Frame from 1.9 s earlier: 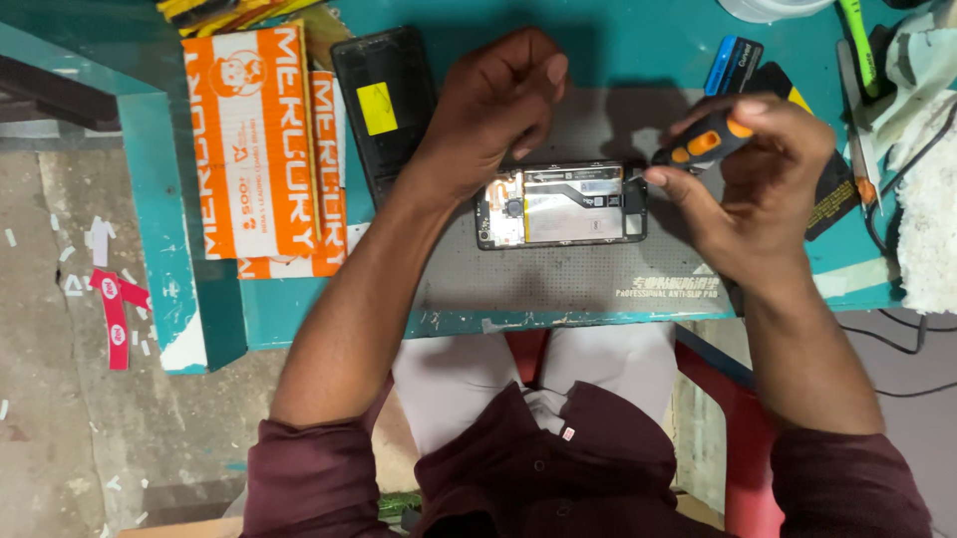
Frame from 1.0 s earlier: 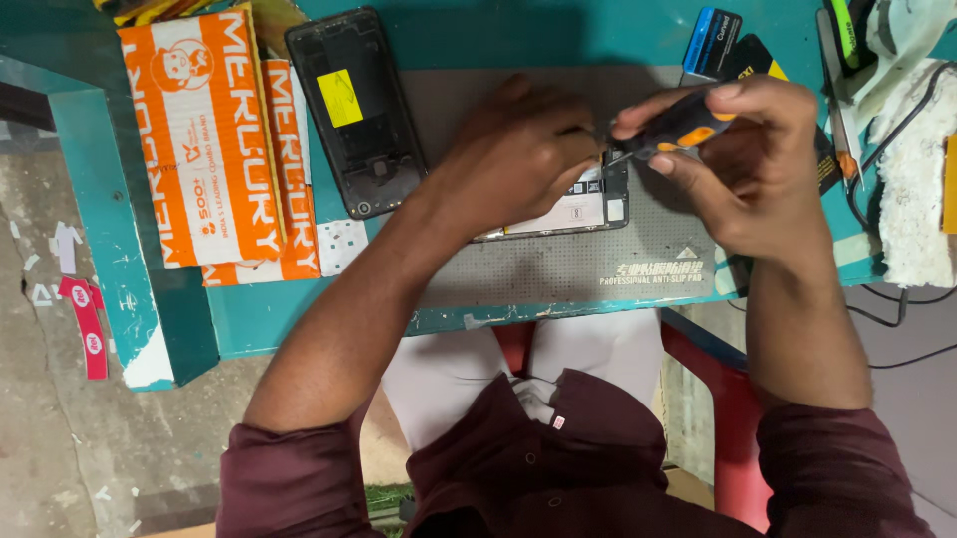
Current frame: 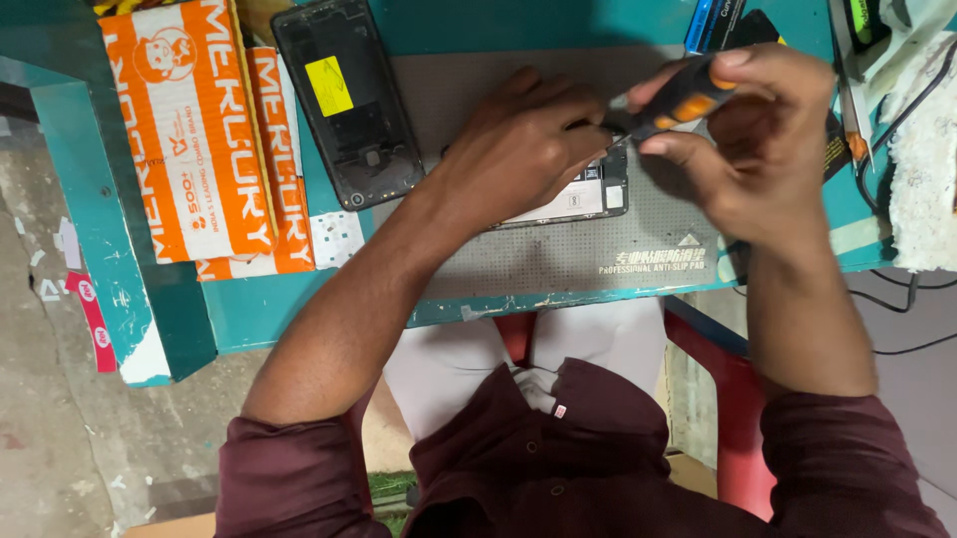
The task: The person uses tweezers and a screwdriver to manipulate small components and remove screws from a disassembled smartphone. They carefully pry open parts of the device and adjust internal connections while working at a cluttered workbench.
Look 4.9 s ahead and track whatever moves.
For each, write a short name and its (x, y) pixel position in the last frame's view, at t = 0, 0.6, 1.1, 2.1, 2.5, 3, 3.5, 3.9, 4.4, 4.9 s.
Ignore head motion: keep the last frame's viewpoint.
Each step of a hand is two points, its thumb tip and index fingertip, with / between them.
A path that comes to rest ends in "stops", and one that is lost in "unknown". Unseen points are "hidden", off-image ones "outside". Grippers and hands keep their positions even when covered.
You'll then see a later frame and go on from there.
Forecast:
black and orange screwdriver: (677, 102) (677, 111) (675, 100) (659, 136) (657, 141) (667, 125) (662, 127) (770, 76) (713, 86) (715, 91)
left hand: (593, 160)/(593, 152) (584, 152)/(597, 142) (596, 166)/(600, 147) (611, 165)/(596, 126) (612, 160)/(604, 124) (587, 175)/(597, 155) (596, 171)/(602, 151) (606, 155)/(589, 145) (523, 96)/(505, 77) (490, 104)/(502, 97)
right hand: (640, 146)/(716, 68) (625, 155)/(725, 70) (626, 153)/(721, 65) (637, 175)/(692, 105) (650, 175)/(683, 112) (628, 173)/(695, 94) (639, 164)/(684, 90) (709, 115)/(870, 17) (650, 131)/(771, 46) (652, 139)/(774, 47)

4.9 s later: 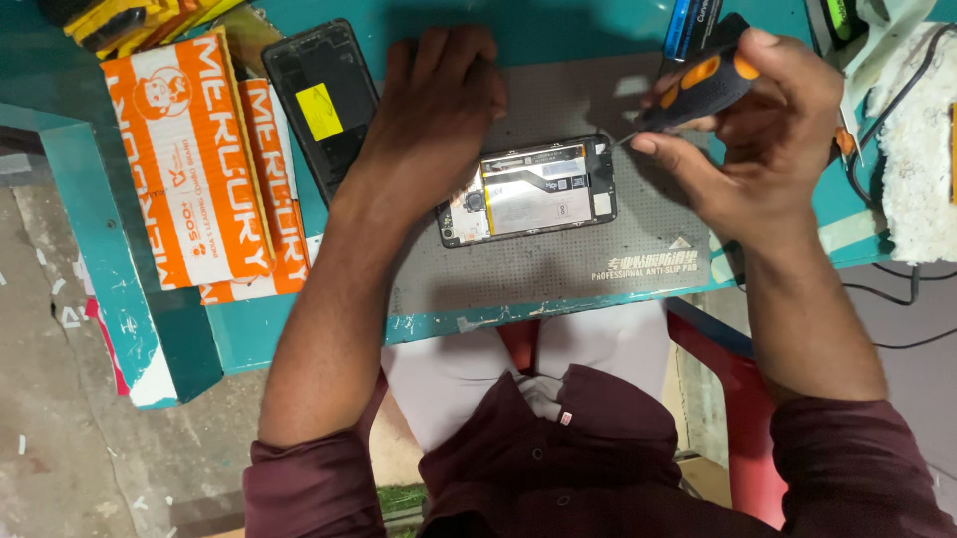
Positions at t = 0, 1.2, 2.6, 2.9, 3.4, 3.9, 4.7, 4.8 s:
black and orange screwdriver: (692, 94) (674, 145) (671, 182) (663, 166) (669, 155) (675, 157) (666, 152) (669, 152)
left hand: (479, 116)/(490, 109) (486, 117)/(484, 120) (574, 170)/(584, 151) (577, 197)/(586, 167) (581, 194)/(586, 168) (580, 193)/(587, 166) (585, 177)/(588, 171) (592, 167)/(595, 158)
right hand: (637, 143)/(743, 50) (640, 191)/(695, 107) (630, 214)/(709, 171) (639, 197)/(697, 149) (632, 199)/(708, 145) (621, 193)/(706, 128) (643, 190)/(697, 126) (638, 198)/(704, 135)

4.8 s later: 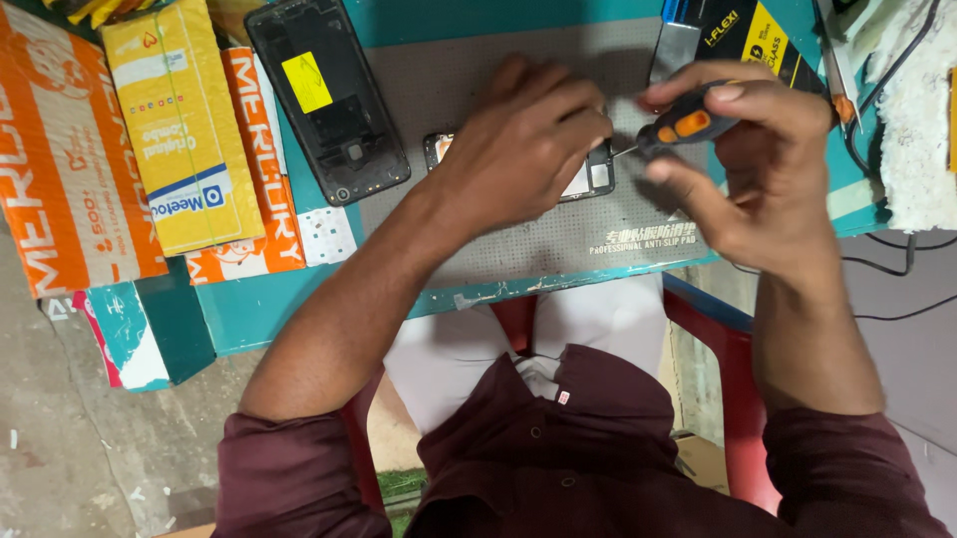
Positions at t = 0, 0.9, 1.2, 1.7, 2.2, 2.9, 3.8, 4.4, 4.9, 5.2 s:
black and orange screwdriver: (680, 123) (687, 105) (684, 112) (689, 120) (692, 124) (685, 111) (742, 137) (721, 160) (715, 167) (696, 170)
left hand: (598, 142)/(601, 132) (598, 98)/(576, 93) (595, 100)/(605, 100) (588, 102)/(598, 101) (573, 82)/(591, 85) (604, 156)/(616, 159) (612, 134)/(609, 127) (466, 81)/(486, 76) (462, 79)/(483, 73) (451, 91)/(483, 68)
right hand: (646, 173)/(719, 102) (633, 158)/(729, 73) (636, 170)/(737, 83) (634, 167)/(740, 89) (637, 165)/(735, 89) (632, 156)/(731, 83) (672, 175)/(830, 98) (654, 197)/(792, 142) (652, 203)/(773, 145) (638, 220)/(725, 153)

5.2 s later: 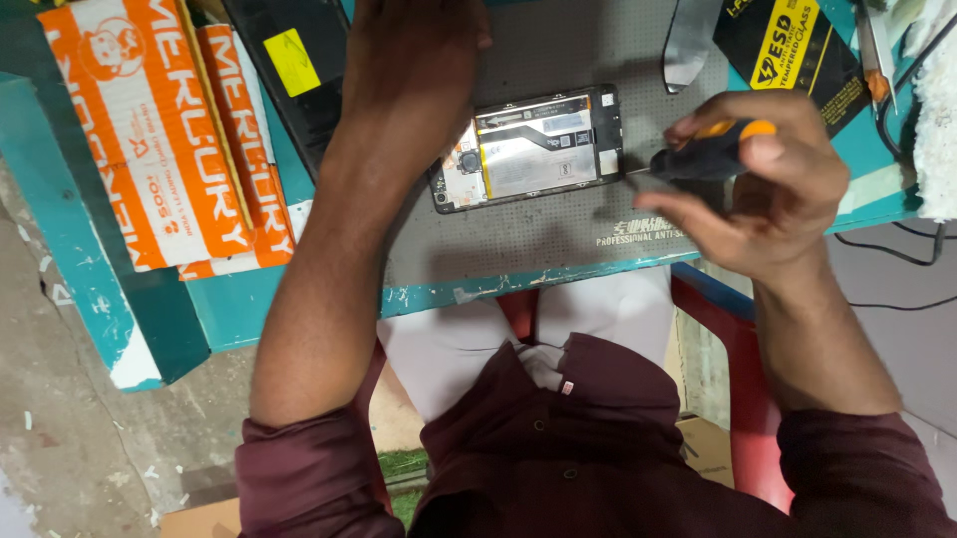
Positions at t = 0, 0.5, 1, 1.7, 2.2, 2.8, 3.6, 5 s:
black and orange screwdriver: (703, 155) (694, 162) (663, 165) (692, 155) (697, 148) (692, 135) (665, 167) (694, 132)
left hand: (442, 69)/(475, 43) (440, 61)/(472, 41) (478, 46)/(468, 36) (487, 36)/(493, 23) (508, 74)/(535, 70) (573, 137)/(591, 122) (608, 202)/(611, 181) (625, 180)/(631, 157)
right hand: (639, 208)/(736, 139) (671, 188)/(733, 150) (658, 181)/(679, 157) (649, 205)/(728, 147) (628, 176)/(754, 129) (665, 176)/(742, 125) (668, 202)/(710, 165) (657, 162)/(736, 95)

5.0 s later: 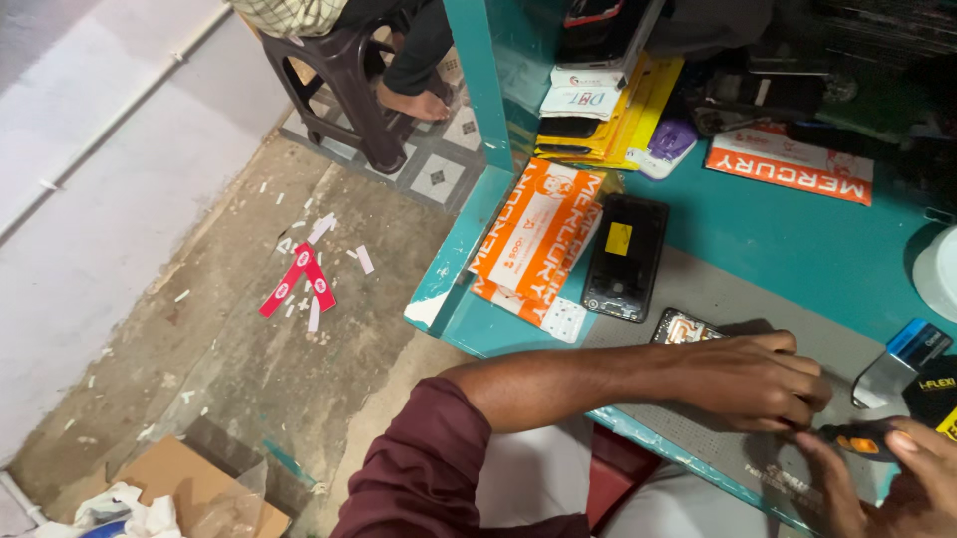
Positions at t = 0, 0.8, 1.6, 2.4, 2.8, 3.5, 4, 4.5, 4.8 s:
black and orange screwdriver: (855, 439) (871, 453) (845, 453) outside outside (912, 448) outside outside (954, 481)
left hand: (783, 442)/(793, 431) (782, 449)/(793, 443) (790, 451)/(795, 434) (786, 445)/(782, 432) (789, 427)/(787, 420) (792, 385)/(790, 375) (788, 441)/(779, 433) (800, 444)/(798, 429) (732, 313)/(757, 316)
right hand: (811, 448)/(901, 429) (822, 457)/(930, 450) (830, 475)/(882, 448) (907, 494)/outside (951, 484)/outside (842, 444)/outside (926, 477)/outside (924, 476)/outside (877, 471)/outside

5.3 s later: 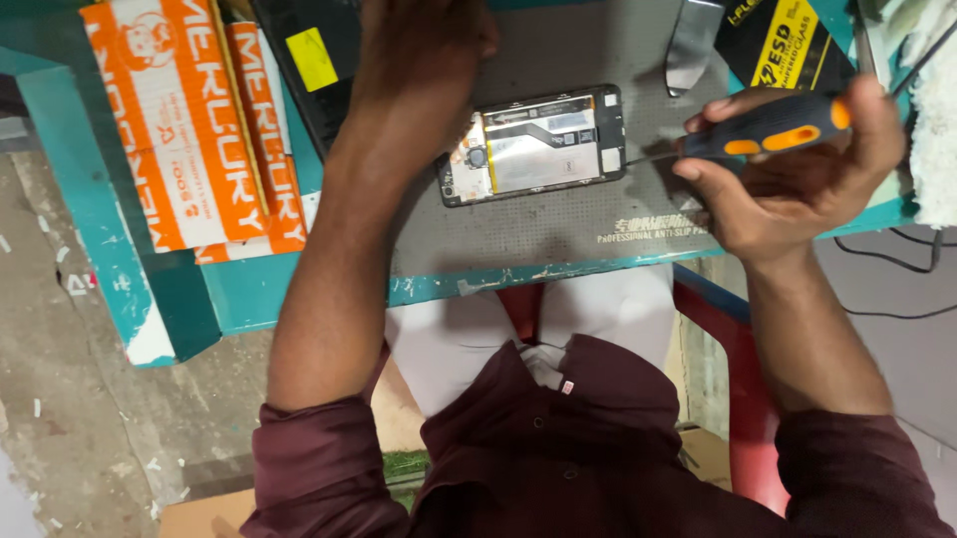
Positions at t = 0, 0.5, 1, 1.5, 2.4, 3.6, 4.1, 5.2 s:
black and orange screwdriver: (752, 131) (707, 163) (667, 165) (651, 154) (659, 141) (668, 144) (675, 153) (680, 139)
left hand: (457, 64)/(477, 62) (450, 73)/(476, 63) (486, 54)/(504, 40) (551, 86)/(560, 65) (585, 99)/(572, 91) (596, 113)/(568, 103) (586, 184)/(589, 163) (593, 200)/(594, 169)
right hand: (685, 163)/(859, 92) (642, 190)/(793, 137) (624, 190)/(698, 124) (632, 177)/(659, 132) (616, 177)/(695, 108) (635, 184)/(711, 127) (623, 192)/(730, 130) (627, 177)/(718, 114)

